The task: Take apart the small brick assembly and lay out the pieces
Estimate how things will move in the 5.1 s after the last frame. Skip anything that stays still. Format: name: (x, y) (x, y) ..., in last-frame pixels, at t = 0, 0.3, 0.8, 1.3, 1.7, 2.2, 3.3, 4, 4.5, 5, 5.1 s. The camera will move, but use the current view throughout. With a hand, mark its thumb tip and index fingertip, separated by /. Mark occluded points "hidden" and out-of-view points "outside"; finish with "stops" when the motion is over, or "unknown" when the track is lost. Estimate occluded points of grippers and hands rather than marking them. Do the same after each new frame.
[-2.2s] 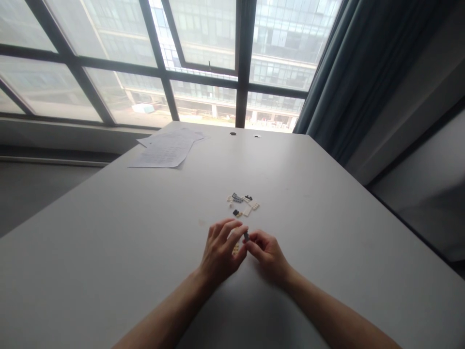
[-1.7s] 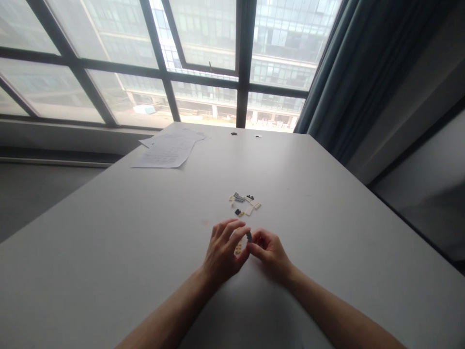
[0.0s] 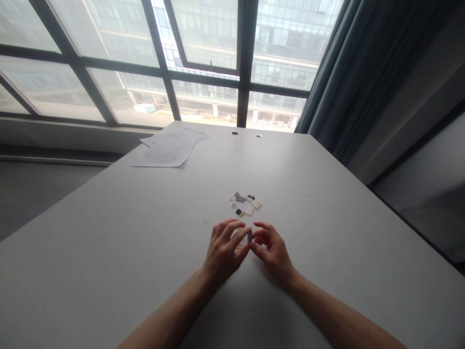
small tan brick piece: (243, 213) (243, 213) (243, 213) (243, 213) (243, 213) (243, 213) (243, 213) (242, 215) (245, 234) (246, 238) (246, 238)
left hand: (249, 242)/(251, 231) (249, 241)/(253, 229) (235, 237)/(242, 233) (236, 238)/(244, 233) (237, 237)/(243, 234) (236, 237)/(243, 234) (227, 228)/(231, 225) (222, 224)/(226, 223) (243, 237)/(246, 234) (244, 238)/(241, 242) (244, 238)/(241, 242)
right hand: (252, 244)/(255, 226) (252, 243)/(253, 226) (252, 233)/(245, 225) (245, 238)/(245, 226) (245, 238)/(241, 224) (249, 237)/(244, 228) (256, 222)/(253, 213) (244, 215)/(242, 216) (248, 232)/(248, 240) (249, 232)/(248, 243) (249, 233)/(248, 244)

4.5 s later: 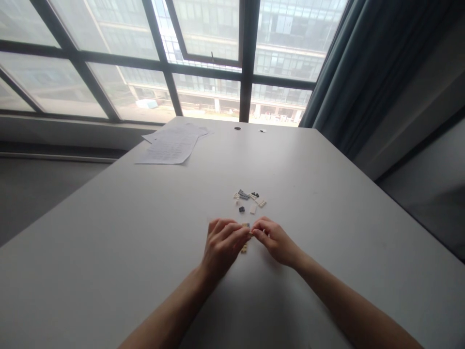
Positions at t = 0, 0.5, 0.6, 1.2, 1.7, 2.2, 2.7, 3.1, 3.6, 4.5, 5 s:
small tan brick piece: (249, 233) (250, 237) (250, 237) (247, 237) (246, 238) (247, 238) (242, 244) (242, 248) stops
smooth white tile: (253, 209) (253, 209) (253, 209) (253, 209) (253, 209) (253, 209) (253, 209) (253, 209) (253, 209) (253, 209) (260, 224)
left hand: (248, 235)/(250, 233) (248, 237)/(245, 241) (248, 237)/(245, 240) (245, 233)/(244, 236) (239, 235)/(245, 228) (242, 234)/(245, 227) (238, 253)/(245, 243) (236, 251)/(240, 250) (237, 251)/(241, 251) (233, 245)/(236, 245) (238, 251)/(241, 244)
right hand: (252, 230)/(253, 238) (254, 230)/(253, 242) (253, 231)/(252, 242) (248, 240)/(249, 248) (248, 242)/(248, 247) (251, 241)/(249, 242) (247, 250)/(243, 246) (247, 251)/(245, 245) (247, 251)/(245, 246) (253, 212)/(253, 205) (264, 222)/(256, 224)

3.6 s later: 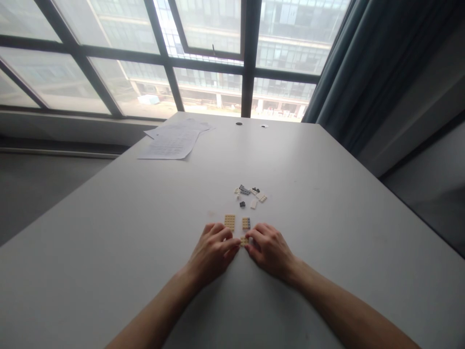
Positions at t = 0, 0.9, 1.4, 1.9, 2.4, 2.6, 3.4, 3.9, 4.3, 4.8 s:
smooth white tile: (254, 204) (253, 204) (260, 218) (248, 247) (265, 240) (269, 243) (255, 261) (258, 261) stops
left hand: (237, 244)/(241, 244) (233, 238)/(236, 239) (238, 244)/(241, 237) (241, 247)/(245, 243) (237, 244)/(241, 244) (237, 244)/(241, 244) (232, 237)/(236, 237) (233, 238)/(236, 237) (233, 238)/(236, 238) (249, 203)/(260, 194)
right hand: (246, 244)/(245, 240) (253, 207)/(254, 200) (264, 217)/(256, 218) (253, 244)/(243, 247) (263, 247)/(261, 235) (267, 248)/(264, 236) (253, 271)/(252, 255) (256, 270)/(254, 254) stops

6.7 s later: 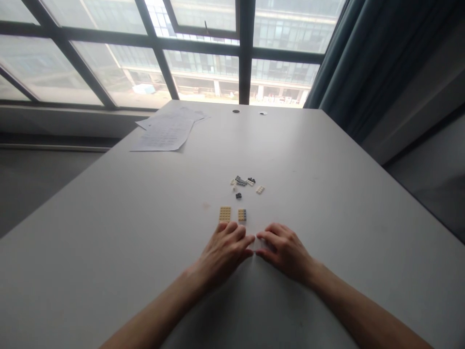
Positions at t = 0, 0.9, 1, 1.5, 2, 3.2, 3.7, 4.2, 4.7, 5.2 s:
small white brick: (234, 190) (234, 190) (234, 190) (234, 190) (234, 190) (256, 204) stops
white studded plate: (260, 190) (260, 190) (260, 190) (260, 190) (260, 190) (260, 190) (260, 190) (260, 190) (260, 189) (271, 205)
left hand: (253, 252)/(256, 240) (235, 249)/(240, 240) (235, 249)/(241, 240) (237, 249)/(243, 237) (230, 209)/(232, 199) (257, 203)/(257, 204) (244, 192)/(243, 188) (211, 198)/(213, 196) (211, 200)/(214, 199) (221, 210)/(224, 204)
right hand: (258, 251)/(257, 239) (254, 251)/(255, 240) (254, 251)/(255, 240) (255, 252)/(255, 241) (254, 252)/(254, 240) (261, 239)/(259, 234) (260, 238)/(259, 234) (267, 227)/(262, 223) (262, 190)/(258, 189) (273, 206)/(271, 206)

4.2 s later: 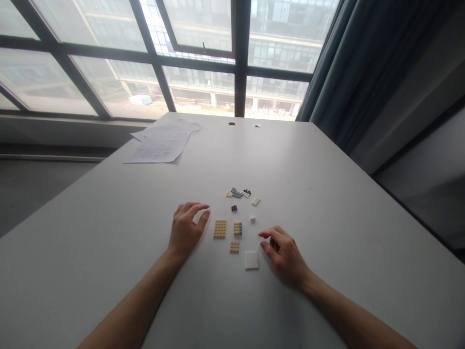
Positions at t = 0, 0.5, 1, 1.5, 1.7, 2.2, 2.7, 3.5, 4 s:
white studded plate: (256, 202) (256, 202) (267, 217) (255, 236) (252, 237) stops
left hand: (207, 212)/(209, 210) (207, 214)/(210, 212) (217, 224)/(220, 218) (232, 242)/(239, 238) (232, 243)/(238, 238) (247, 269)/(251, 241) (246, 263)/(249, 235) (205, 221)/(207, 212) (211, 223)/(213, 216)
right hand: (264, 241)/(258, 237) (259, 202)/(254, 201) (269, 219)/(267, 219) (257, 229)/(249, 232) (255, 231)/(248, 227) (255, 239)/(250, 232) (255, 225)/(250, 221) (247, 198)/(243, 196) (247, 199)/(241, 194)

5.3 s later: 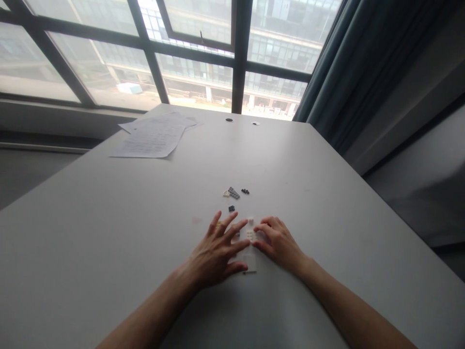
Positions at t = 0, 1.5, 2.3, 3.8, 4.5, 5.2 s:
narrow gray brick plate: (235, 193) (235, 193) (235, 193) (250, 208) (254, 237) (257, 235)
left hand: (246, 268)/(252, 243) (245, 264)/(251, 241) (239, 246)/(242, 229) (253, 214)/(250, 206) (254, 232)/(254, 231) (254, 233)/(253, 233)
right hand: (254, 242)/(254, 231) (259, 241)/(254, 232) (262, 236)/(258, 225) (267, 226)/(264, 218) (254, 247)/(259, 242) (259, 237)/(259, 231)

